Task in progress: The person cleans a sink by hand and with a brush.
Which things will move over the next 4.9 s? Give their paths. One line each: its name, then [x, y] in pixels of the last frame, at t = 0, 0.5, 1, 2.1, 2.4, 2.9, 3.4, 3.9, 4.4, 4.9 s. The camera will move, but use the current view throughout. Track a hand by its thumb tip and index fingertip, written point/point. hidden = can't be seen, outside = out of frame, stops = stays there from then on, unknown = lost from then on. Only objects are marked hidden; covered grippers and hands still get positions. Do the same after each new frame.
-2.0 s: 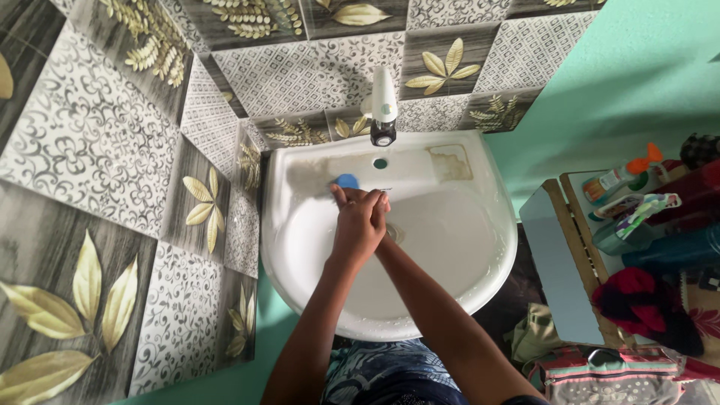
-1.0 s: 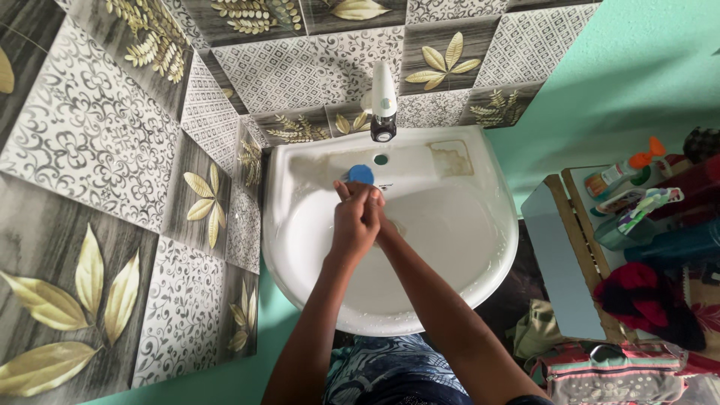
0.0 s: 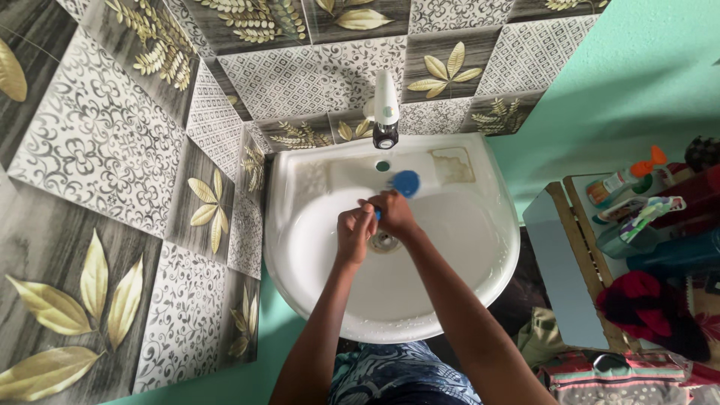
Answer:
blue scrub brush: [405, 183] [386, 186] [416, 185] [391, 187] [409, 183] [390, 188] [412, 187] [389, 190] [391, 188] [414, 190]
left hand: [371, 207]/[373, 233] [379, 218]/[375, 238] [387, 212]/[379, 240] [389, 207]/[386, 229] [371, 205]/[363, 232] [388, 217]/[376, 239] [391, 223]/[378, 246] [378, 214]/[368, 239] [392, 215]/[380, 235] [391, 218]/[381, 241]
right hand: [360, 204]/[372, 210] [348, 205]/[363, 215] [371, 202]/[385, 212] [359, 201]/[373, 213] [363, 203]/[377, 212] [353, 207]/[369, 215] [371, 208]/[388, 217] [353, 209]/[370, 218] [355, 203]/[371, 215] [371, 206]/[385, 216]

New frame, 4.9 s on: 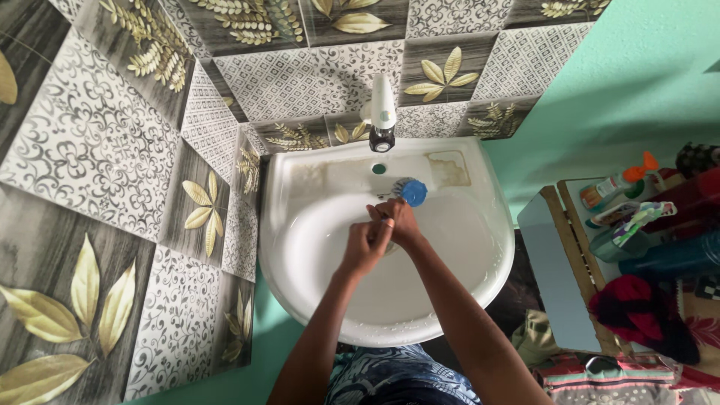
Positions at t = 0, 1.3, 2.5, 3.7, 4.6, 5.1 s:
blue scrub brush: [413, 194] [384, 193] [417, 193] [389, 191] [413, 190] [382, 195]
left hand: [390, 221]/[379, 244] [365, 208]/[363, 233] [397, 211]/[386, 236] [387, 213]/[378, 233] [385, 214]/[378, 237] [388, 214]/[383, 232]
right hand: [369, 208]/[384, 218] [347, 206]/[359, 218] [376, 200]/[387, 213] [354, 205]/[372, 216] [368, 205]/[379, 214] [348, 205]/[362, 218]

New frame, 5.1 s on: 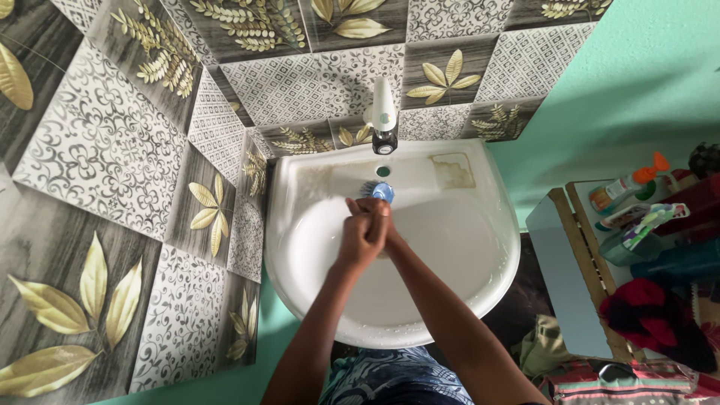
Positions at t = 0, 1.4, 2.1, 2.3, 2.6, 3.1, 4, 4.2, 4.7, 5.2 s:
blue scrub brush: [382, 194] [405, 193] [423, 196] [395, 195] [384, 192] [402, 199] [380, 199] [373, 200] [399, 199] [412, 196]
left hand: [387, 213]/[382, 230] [405, 225]/[390, 244] [407, 227]/[397, 246] [406, 226]/[389, 245] [387, 221]/[374, 242] [410, 230]/[395, 249] [384, 224]/[371, 243] [375, 224]/[363, 245] [407, 225]/[392, 242] [373, 217]/[371, 239]
right hand: [349, 204]/[363, 217] [370, 203]/[385, 217] [384, 208]/[397, 219] [365, 205]/[376, 217] [353, 211]/[365, 220] [369, 210]/[382, 221] [346, 215]/[360, 225] [337, 219]/[353, 227] [366, 208]/[378, 218] [365, 207]/[373, 213]

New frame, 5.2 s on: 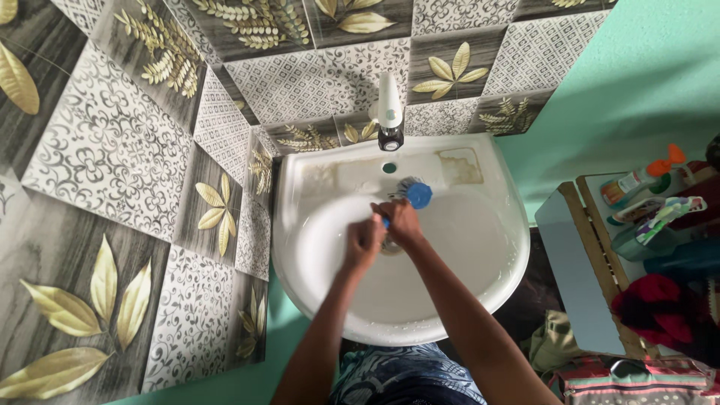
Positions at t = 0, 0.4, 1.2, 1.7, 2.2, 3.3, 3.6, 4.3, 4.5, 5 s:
blue scrub brush: [417, 196] [378, 201] [372, 201] [416, 200] [410, 197] [418, 192] [390, 189] [378, 193] [383, 191] [389, 192]
left hand: [379, 218]/[378, 240] [391, 225]/[381, 245] [384, 228]/[374, 249] [409, 233]/[395, 251] [384, 222]/[378, 244] [418, 242]/[407, 257] [381, 224]/[377, 243] [368, 224]/[363, 244] [371, 222]/[365, 242] [395, 234]/[385, 249]
right hand: [371, 208]/[380, 215] [349, 216]/[362, 227] [345, 216]/[357, 225] [379, 212]/[393, 223] [367, 214]/[376, 221] [381, 211]/[392, 223] [356, 212]/[370, 221] [342, 212]/[357, 222] [349, 213]/[365, 221] [360, 211]/[375, 220]

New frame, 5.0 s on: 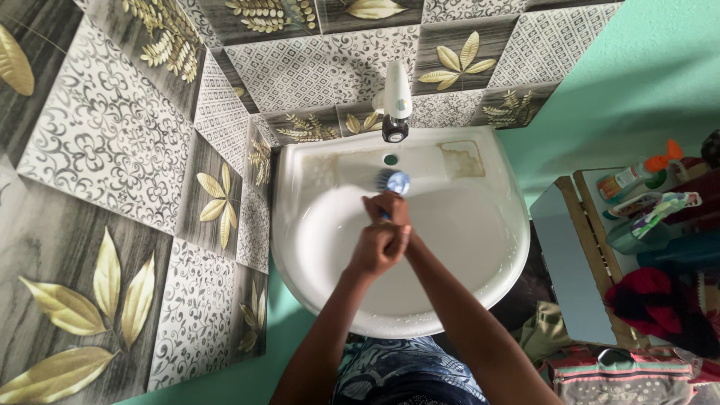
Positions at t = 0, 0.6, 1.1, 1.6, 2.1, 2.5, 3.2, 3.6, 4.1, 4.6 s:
blue scrub brush: [397, 183] [337, 191] [321, 182] [328, 168] [328, 163] [322, 173] [323, 177] [327, 180] [331, 163] [338, 162]
left hand: [403, 226]/[392, 241] [332, 229]/[332, 240] [320, 223]/[327, 233] [336, 192]/[339, 205] [338, 177]/[339, 180] [341, 196]/[344, 200] [342, 203]/[344, 209] [345, 200]/[348, 206] [349, 193]/[351, 196] [352, 194]/[348, 208]
right hand: [365, 202]/[380, 212] [313, 222]/[329, 224] [309, 230]/[320, 227] [316, 203]/[329, 207] [321, 188]/[323, 191] [311, 203]/[326, 207] [308, 207]/[328, 210] [317, 203]/[332, 209] [317, 197]/[336, 202] [323, 198]/[339, 201]

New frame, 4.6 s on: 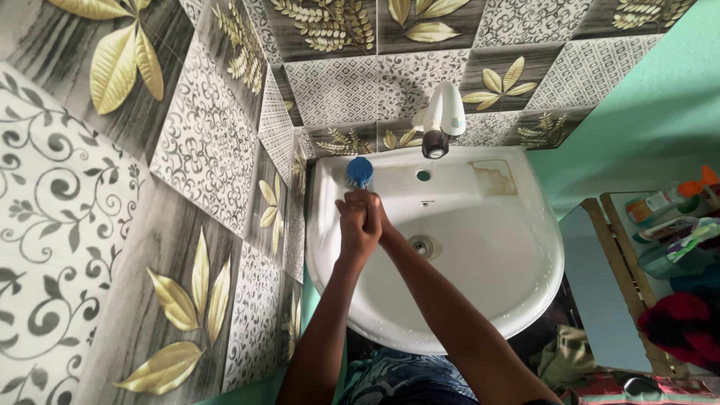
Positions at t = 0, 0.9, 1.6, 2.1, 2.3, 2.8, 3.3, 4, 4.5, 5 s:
blue scrub brush: [359, 171] [354, 191] [356, 195] [355, 185] [354, 189] [358, 193] [360, 181] [358, 180] [360, 192] [362, 201]
left hand: [375, 202]/[370, 216] [372, 224]/[370, 232] [374, 218]/[374, 222] [362, 208]/[364, 211] [368, 216]/[367, 230] [367, 214]/[365, 221] [365, 203]/[365, 208] [359, 201]/[362, 208] [364, 225]/[365, 235] [361, 230]/[364, 238]
right hand: [341, 207]/[356, 210] [337, 222]/[350, 226] [337, 217]/[352, 225] [332, 216]/[349, 221] [334, 221]/[351, 226] [335, 223]/[350, 227] [334, 212]/[348, 218] [333, 212]/[347, 216] [333, 230]/[349, 234] [331, 238]/[348, 242]

